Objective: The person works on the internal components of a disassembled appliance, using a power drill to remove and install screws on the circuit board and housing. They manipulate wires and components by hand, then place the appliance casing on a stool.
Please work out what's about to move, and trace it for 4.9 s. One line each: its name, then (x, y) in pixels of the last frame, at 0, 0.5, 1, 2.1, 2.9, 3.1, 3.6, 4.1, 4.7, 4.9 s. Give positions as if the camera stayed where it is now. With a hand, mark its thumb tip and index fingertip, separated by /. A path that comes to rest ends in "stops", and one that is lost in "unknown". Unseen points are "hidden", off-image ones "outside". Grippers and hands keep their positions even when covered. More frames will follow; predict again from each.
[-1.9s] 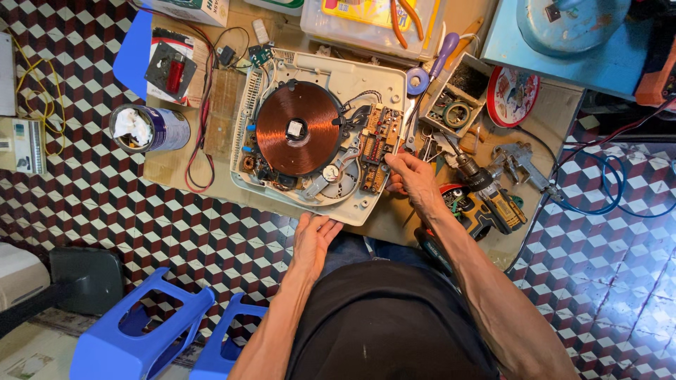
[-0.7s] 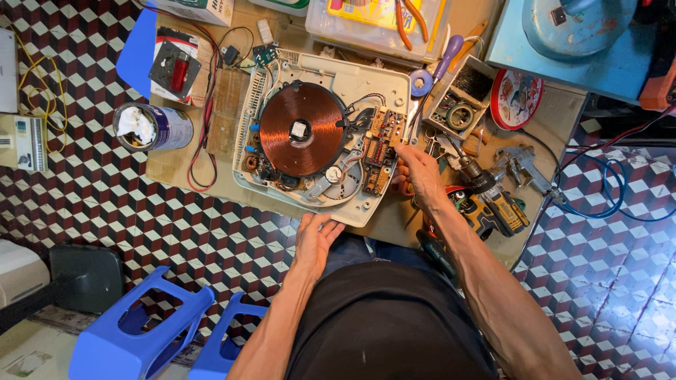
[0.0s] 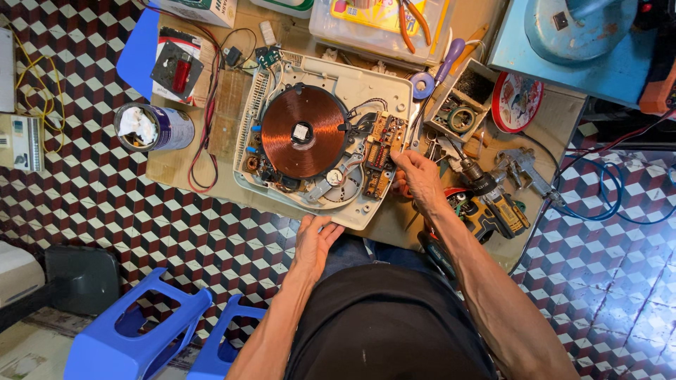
left hand: (326, 217)/(326, 211) (325, 218)/(324, 212) (324, 218)/(322, 211) (331, 216)/(327, 210) (293, 206)/(298, 200) (246, 167)/(260, 176) (266, 125)/(316, 134) (269, 162)/(288, 169) (276, 193)/(277, 210) (299, 198)/(295, 219)
right hand: (394, 153)/(393, 166) (401, 155)/(389, 163) (395, 170)/(385, 177) (395, 183)/(389, 178) (420, 190)/(413, 188) (411, 193)/(403, 190) (243, 164)/(255, 120) (354, 191)/(351, 190) (339, 213)/(333, 212) (365, 244)/(354, 234)

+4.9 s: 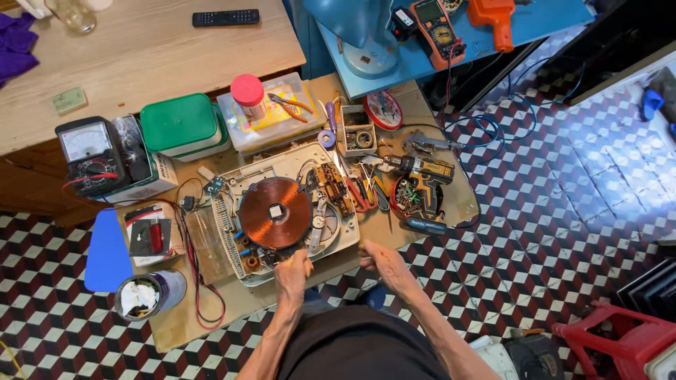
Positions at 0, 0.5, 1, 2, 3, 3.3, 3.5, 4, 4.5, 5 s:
beige plastic casing frame: hidden hidden outside outside (482, 375) (469, 376) outside outside outside outside
left hand: (302, 251)/(309, 270) (349, 249)/(343, 253) (422, 279)/(419, 246) outside/(466, 376) (491, 349)/(474, 343) (483, 354)/(471, 345) outside/(467, 366) outside outside outside
right hand: (369, 242)/(358, 247) (404, 246)/(397, 242) (456, 296)/(459, 295) outside outside outside outside outside outside outside

